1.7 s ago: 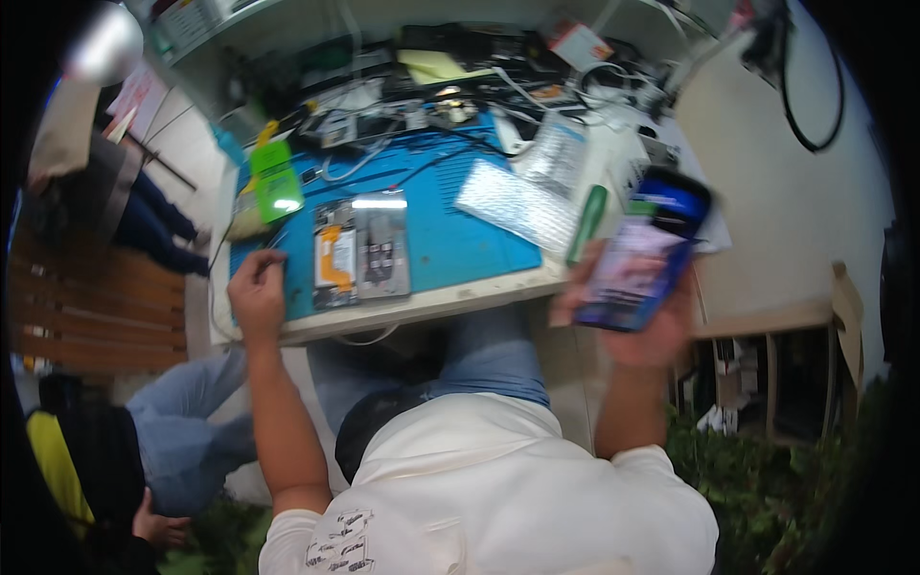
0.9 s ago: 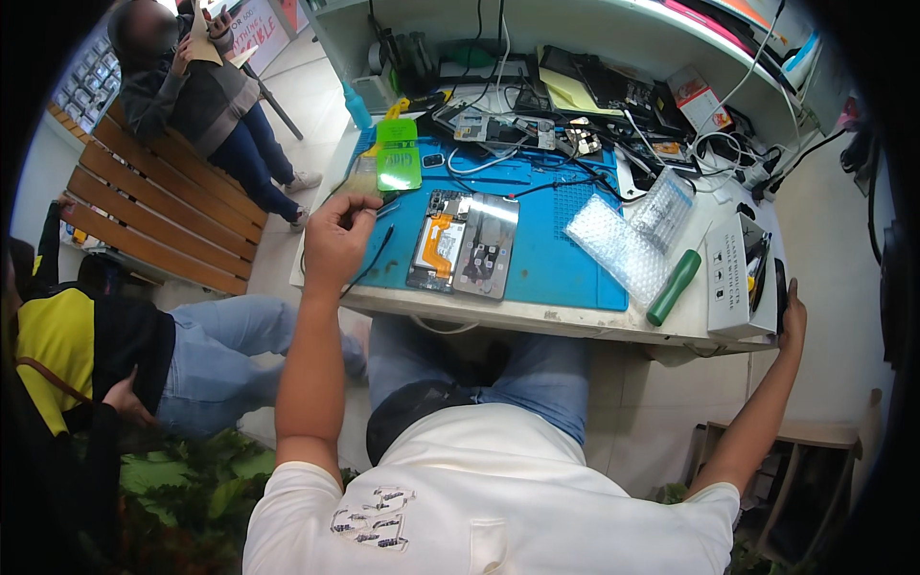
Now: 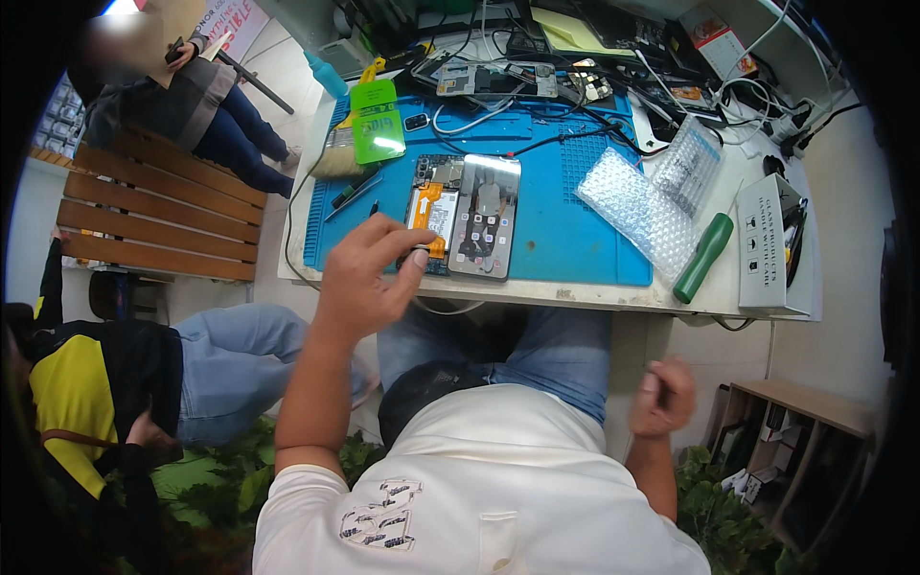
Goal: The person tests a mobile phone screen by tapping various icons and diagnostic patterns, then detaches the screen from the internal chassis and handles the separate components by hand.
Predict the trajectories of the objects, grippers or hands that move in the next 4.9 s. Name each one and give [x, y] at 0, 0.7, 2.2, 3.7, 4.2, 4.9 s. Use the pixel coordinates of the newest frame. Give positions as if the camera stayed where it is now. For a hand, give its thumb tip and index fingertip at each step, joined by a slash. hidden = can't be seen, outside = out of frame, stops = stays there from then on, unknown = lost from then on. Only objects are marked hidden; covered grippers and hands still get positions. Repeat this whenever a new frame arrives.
left hand: [418, 252]/[426, 235] [440, 223]/[457, 198] [440, 242]/[460, 219] [439, 201]/[458, 181] [469, 228]/[487, 210] [429, 234]/[451, 212]
right hand: [654, 377]/[654, 366] [551, 279]/[546, 263] unknown

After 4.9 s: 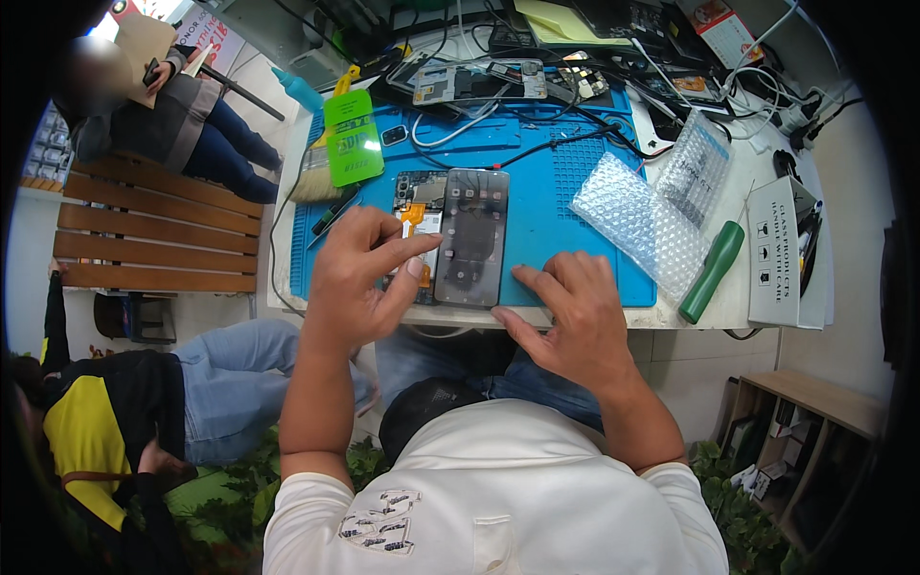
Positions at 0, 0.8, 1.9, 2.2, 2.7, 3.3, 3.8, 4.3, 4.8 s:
left hand: [410, 265]/[433, 239] [406, 308]/[424, 284] [414, 303]/[430, 279] [425, 315]/[441, 293] [394, 300]/[410, 271] [436, 286]/[451, 262] [451, 287]/[469, 261] [420, 278]/[437, 254] [423, 282]/[440, 257]

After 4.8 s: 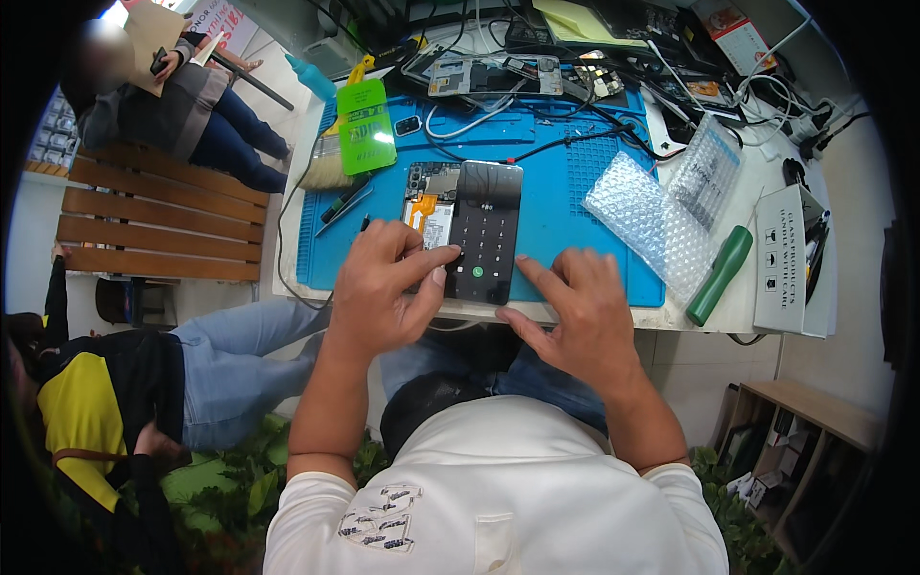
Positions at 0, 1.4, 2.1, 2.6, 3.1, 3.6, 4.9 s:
left hand: [432, 275]/[451, 250] [315, 238]/[328, 215] [319, 225]/[343, 220] [322, 219]/[345, 218] [323, 220]/[346, 218] [336, 226]/[359, 200] [423, 235]/[457, 205]
right hand: [510, 317]/[526, 264] [509, 316]/[538, 267] [512, 311]/[543, 271] [530, 290]/[543, 269] [564, 286]/[550, 277] [573, 302]/[571, 312] [582, 329]/[578, 334]

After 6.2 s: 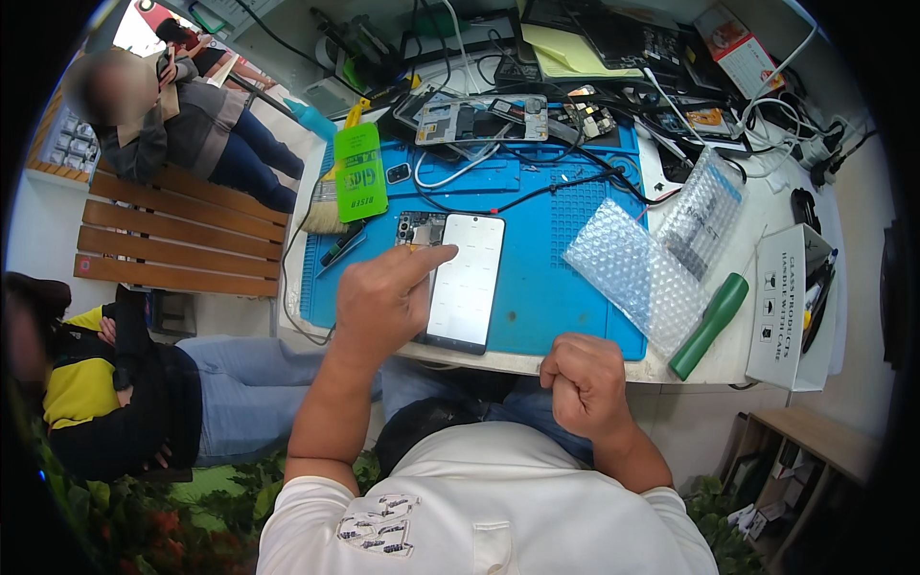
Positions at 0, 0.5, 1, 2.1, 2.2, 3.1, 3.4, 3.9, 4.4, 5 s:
left hand: [411, 271]/[450, 248] [425, 279]/[462, 259] [416, 274]/[446, 251] [456, 245]/[485, 224] [468, 244]/[496, 225] [415, 238]/[436, 218] [420, 240]/[444, 223] [417, 279]/[442, 260] [408, 329]/[431, 310] [402, 351]/[422, 332]

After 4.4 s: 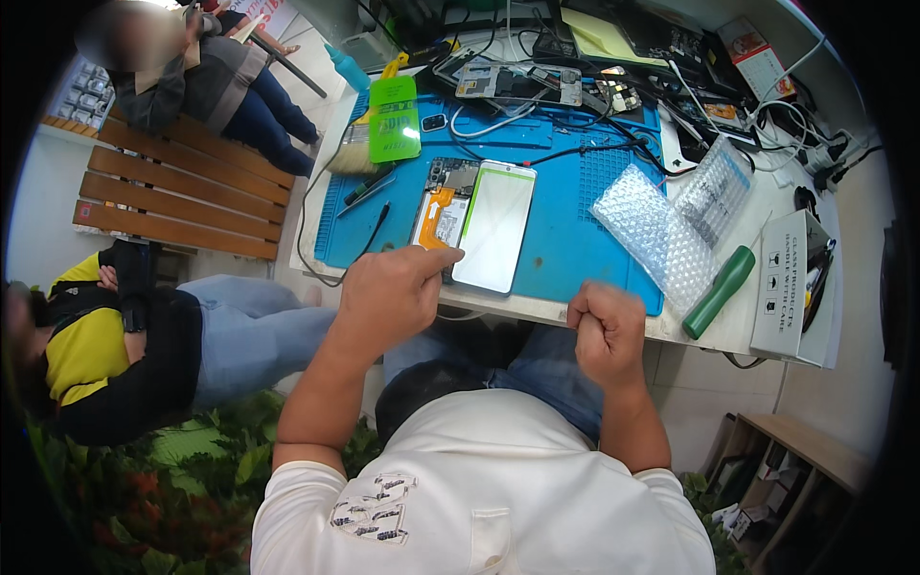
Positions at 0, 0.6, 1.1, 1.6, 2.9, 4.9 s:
left hand: [430, 272]/[455, 254] [422, 292]/[445, 274] [418, 291]/[447, 272] [431, 299]/[458, 279] [475, 291]/[510, 276] [487, 201]/[513, 194]

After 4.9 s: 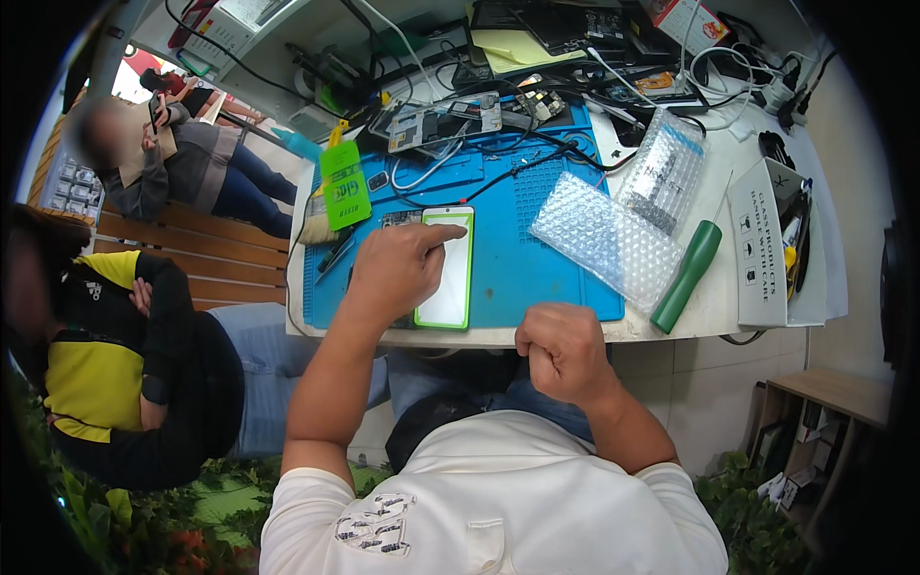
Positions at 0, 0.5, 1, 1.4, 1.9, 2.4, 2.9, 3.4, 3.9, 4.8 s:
left hand: [436, 245]/[460, 231] [421, 274]/[447, 257] [404, 313]/[426, 292] [394, 339]/[415, 321] [385, 260]/[397, 241] [412, 237]/[425, 216] [413, 257]/[431, 235] [420, 281]/[439, 255] [429, 305]/[449, 278] [453, 379]/[480, 354]

